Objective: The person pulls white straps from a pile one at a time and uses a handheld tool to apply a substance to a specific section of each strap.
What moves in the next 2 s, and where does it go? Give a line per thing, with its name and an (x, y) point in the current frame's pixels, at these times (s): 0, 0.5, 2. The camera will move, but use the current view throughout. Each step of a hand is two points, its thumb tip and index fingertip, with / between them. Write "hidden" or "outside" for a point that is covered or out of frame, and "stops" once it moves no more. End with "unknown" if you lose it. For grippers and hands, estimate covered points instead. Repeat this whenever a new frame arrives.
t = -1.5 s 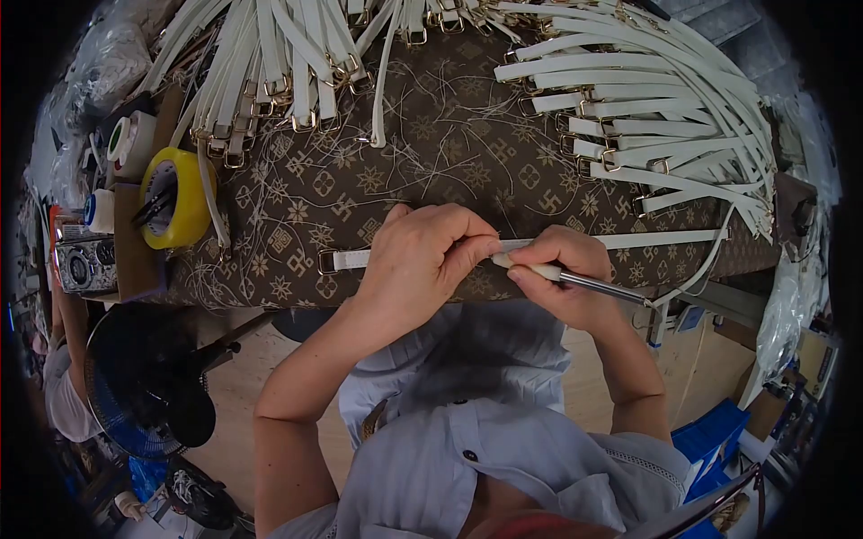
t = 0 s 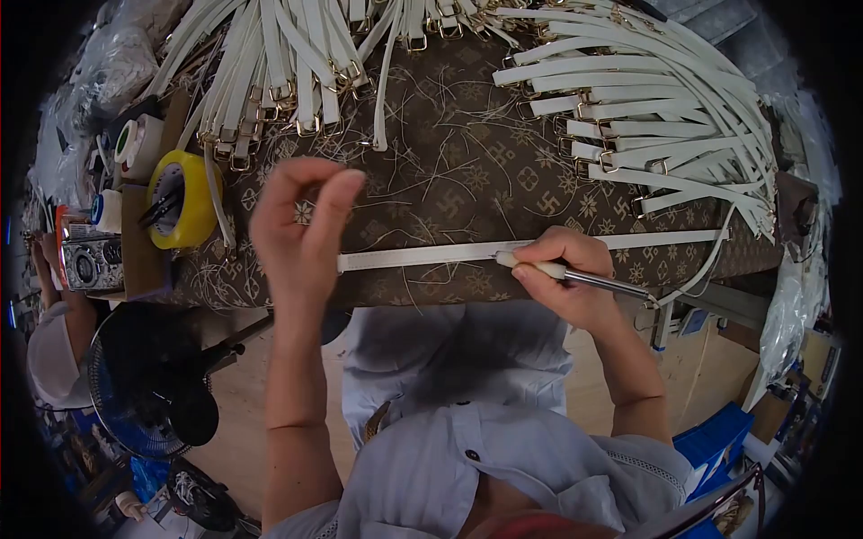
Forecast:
white strap with buckle: (512, 248) (510, 249) (475, 249)
metal pen tool with white grip: (570, 276) (574, 272) (525, 279)
left hand: (360, 186)/(344, 174) (443, 289)/(429, 269) (428, 251)/(420, 249)
right hand: (513, 273)/(521, 258) (516, 268)/(521, 255) (470, 280)/(470, 261)

